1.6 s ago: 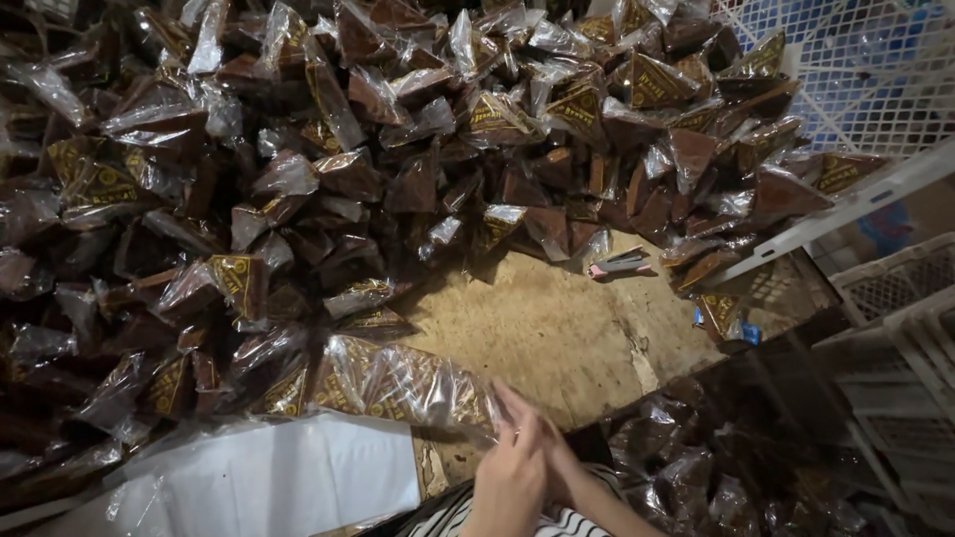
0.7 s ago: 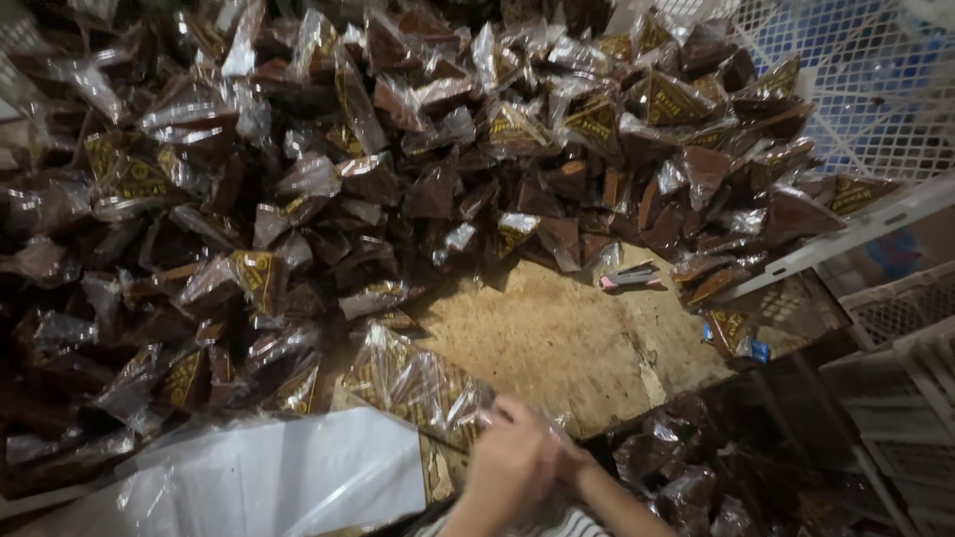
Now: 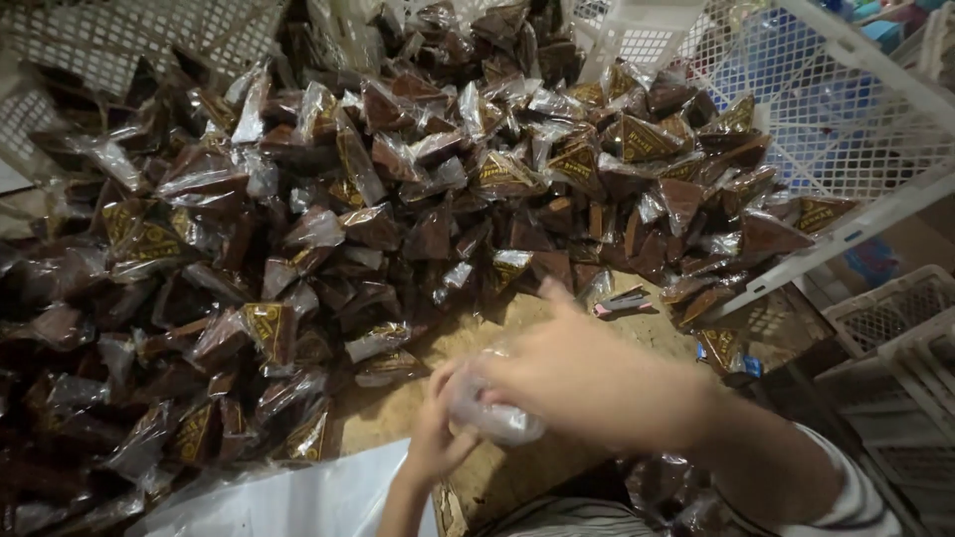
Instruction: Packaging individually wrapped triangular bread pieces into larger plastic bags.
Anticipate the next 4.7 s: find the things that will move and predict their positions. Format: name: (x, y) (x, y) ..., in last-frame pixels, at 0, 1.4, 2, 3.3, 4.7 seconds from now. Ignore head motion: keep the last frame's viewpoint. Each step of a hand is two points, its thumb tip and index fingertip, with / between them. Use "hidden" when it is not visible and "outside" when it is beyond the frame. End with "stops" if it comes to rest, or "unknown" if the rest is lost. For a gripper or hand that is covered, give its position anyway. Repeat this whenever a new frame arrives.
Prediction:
clear plastic bag of bread pieces: (489, 403) (534, 386) (519, 406) (494, 427) (530, 421)
pink and black stapler: (624, 303) (624, 303) (624, 303) (624, 303) (572, 361)
left hand: (488, 422)/(475, 369) (505, 394)/(502, 416) (496, 333)/(489, 327) (464, 388)/(443, 362) (521, 374)/(522, 372)
right hand: (521, 412)/(493, 407) (618, 329)/(633, 306) (500, 394)/(497, 398) (487, 402)/(481, 383) (543, 352)/(544, 353)

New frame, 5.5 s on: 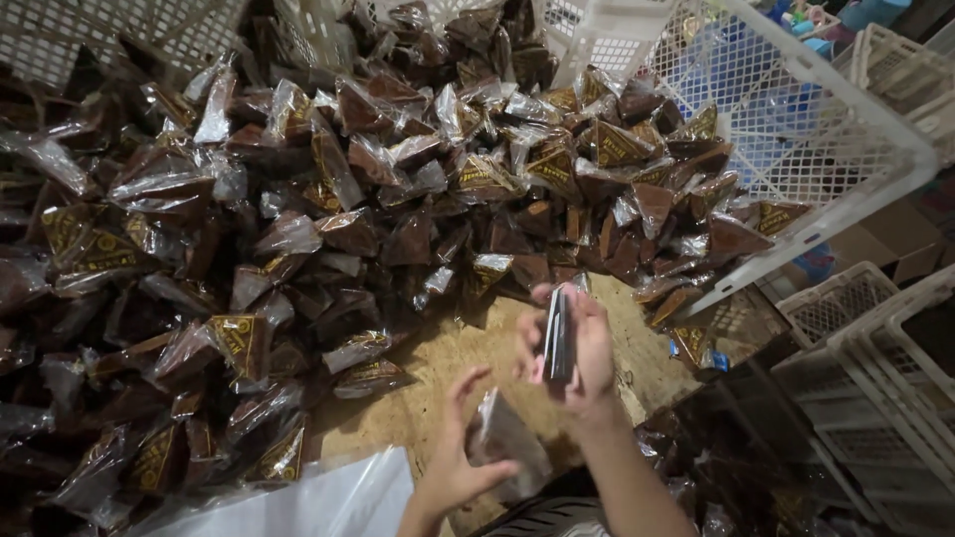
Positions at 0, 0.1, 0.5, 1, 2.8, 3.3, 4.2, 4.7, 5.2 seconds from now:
clear plastic bag of bread pieces: (504, 445) (501, 455) (501, 420) hidden hidden hidden hidden hidden hidden
pink and black stapler: (558, 340) (553, 330) (591, 321) stops
clear plastic packing bag: hidden hidden hidden hidden (126, 511) (371, 402) (402, 400) (413, 376) (416, 388)
wrapped triangular bread piece: hidden hidden hidden hidden (404, 254) (527, 375) (521, 444) (469, 393) hidden
left hand: (514, 472)/(488, 378) (511, 493)/(489, 382) (514, 432)/(491, 385) (429, 449)/(421, 427) outside/(182, 530) (454, 418)/(440, 397) (488, 464)/(487, 410) (500, 434)/(502, 403) (473, 431)/(466, 387)
right hand: (566, 298)/(536, 305) (555, 307)/(534, 308) (544, 397)/(516, 387) (663, 357)/(659, 340) (410, 281)/(401, 253) (542, 399)/(503, 371) (512, 430)/(487, 394) (503, 413)/(490, 389) (620, 278)/(598, 275)

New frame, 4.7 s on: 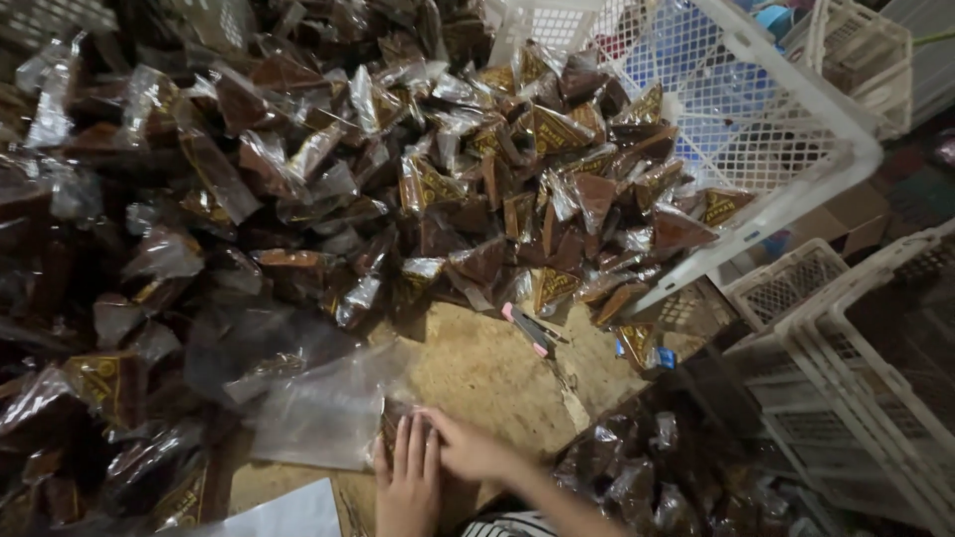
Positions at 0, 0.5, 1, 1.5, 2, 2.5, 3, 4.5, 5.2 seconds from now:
clear plastic packing bag: (336, 410) (346, 419) (338, 421) (348, 428) (356, 426) (364, 428) (377, 419) (356, 419) (373, 428)
wrapped triangular bread piece: (554, 288) (543, 289) (462, 247) (448, 321) (492, 477) (452, 452) hidden hidden hidden
wrapped triangular bread piece: (637, 343) (637, 343) (637, 343) (637, 343) (637, 343) (637, 343) (637, 343) (521, 400) (450, 441)
left hand: (437, 464)/(439, 429) (412, 459)/(401, 413) (400, 462)/(405, 410) (405, 471)/(379, 430) (409, 461)/(426, 420) (435, 474)/(448, 424) (418, 423)/(371, 371) (415, 418)/(426, 385) (438, 476)/(423, 435)
right hand: (435, 445)/(423, 416) (566, 281)/(543, 278) (455, 256)/(472, 264) (451, 347)/(463, 283) (508, 489)/(486, 442) (454, 433)/(441, 427) (465, 456)/(430, 441) (522, 441)/(475, 402) (437, 460)/(439, 428)

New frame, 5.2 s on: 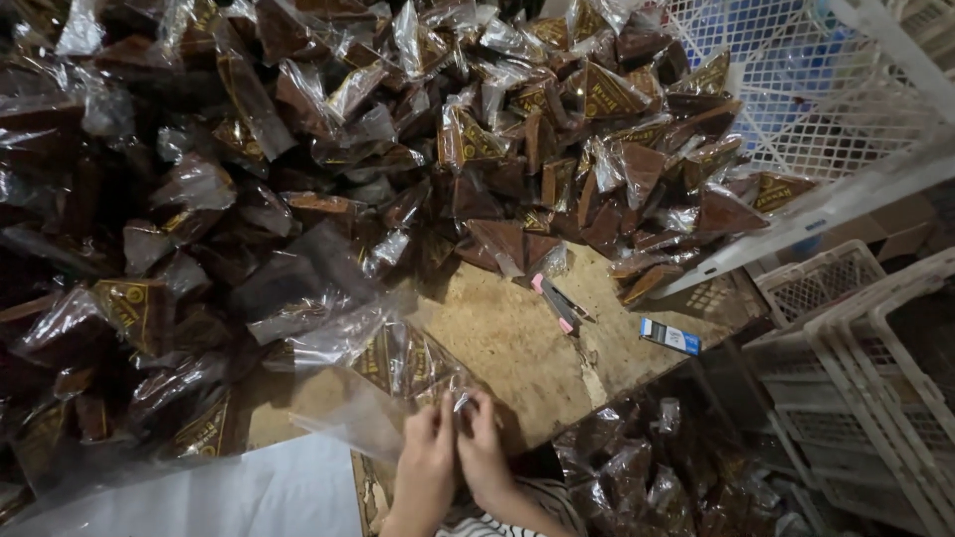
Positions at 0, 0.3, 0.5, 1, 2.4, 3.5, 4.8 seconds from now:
clear plastic packing bag: (388, 380) (375, 375) (363, 379) (358, 354) (397, 364) (405, 350) (402, 386)
wrapped triangular bread piece: (463, 403) (435, 409) hidden hidden hidden hidden hidden
wrapped triangular bread piece: (433, 264) (433, 264) (429, 272) (511, 226) (478, 391) hidden hidden
left hand: (446, 435)/(437, 394) (437, 437)/(424, 408) (428, 429)/(429, 381) (407, 422)/(424, 384) (446, 440)/(471, 389) (475, 401)/(463, 404) (434, 411)/(413, 339)
right hand: (449, 420)/(453, 389) (461, 415)/(459, 416) (428, 264)/(444, 253) (497, 242)/(510, 228) (475, 411)/(474, 401) (489, 391)/(471, 386) (580, 313)/(562, 322)

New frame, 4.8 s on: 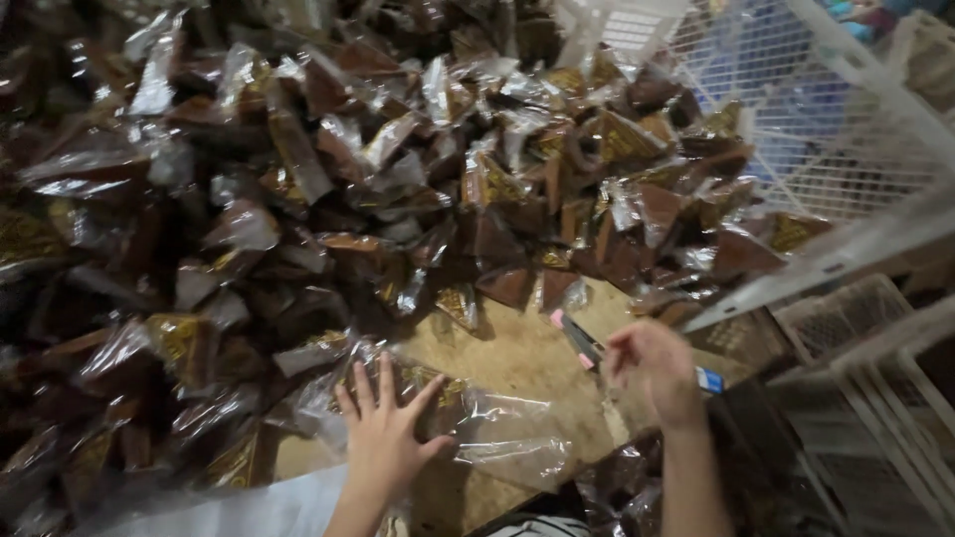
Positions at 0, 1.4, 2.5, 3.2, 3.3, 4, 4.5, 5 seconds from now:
clear plastic packing bag: (433, 415) (449, 407) (466, 416) (421, 411) (413, 413) (428, 428) stops
wrapped triangular bread piece: (458, 304) (546, 345) (504, 443) hidden hidden hidden hidden hidden
wrapped triangular bread piece: hidden hidden (442, 243) (442, 243) (442, 243) (442, 243) (434, 232) (441, 309)
wrapped triangular bread piece: hidden hidden hidden hidden hidden hidden (551, 264) (584, 257)
left hand: (463, 440)/(444, 369) (558, 490)/(564, 476) (558, 505)/(556, 496) (492, 413)/(490, 413) (482, 408)/(474, 377) (450, 382)/(433, 349) (428, 264)/(419, 239) (444, 312)/(420, 287)
right hand: (609, 345)/(591, 354) (560, 362)/(526, 332) (557, 496)/(557, 483) (488, 468)/(474, 449) (466, 473)/(451, 459) (531, 263)/(542, 251) (545, 272)/(540, 250) (564, 276)/(582, 255)

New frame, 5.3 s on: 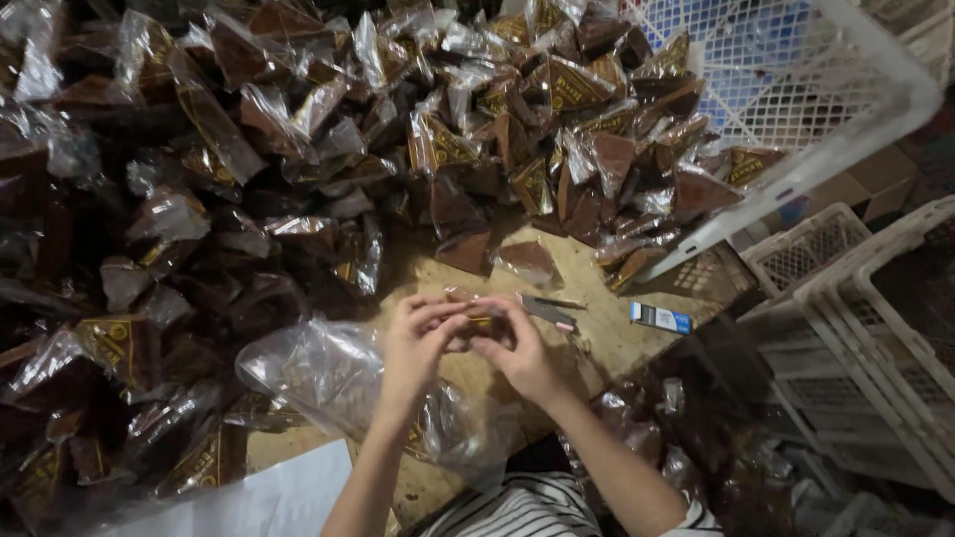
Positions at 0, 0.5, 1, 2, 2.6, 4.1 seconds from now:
clear plastic packing bag: (380, 395) (368, 383) (379, 388) (433, 415) (493, 395) (446, 456)
wrapped triangular bread piece: (463, 316) (575, 435) (526, 427) hidden hidden hidden
wrapped triangular bread piece: (486, 322) (585, 430) (540, 422) hidden hidden hidden
left hand: (466, 319)/(456, 300) (490, 458)/(502, 430) (489, 473)/(500, 440) (434, 394)/(417, 369) (486, 424)/(472, 421) (419, 437)/(429, 426)
right hand: (470, 351)/(475, 309) (590, 444)/(555, 402) (550, 446)/(540, 397) (409, 468)/(419, 436) (514, 425)/(466, 415) (435, 429)/(447, 425)

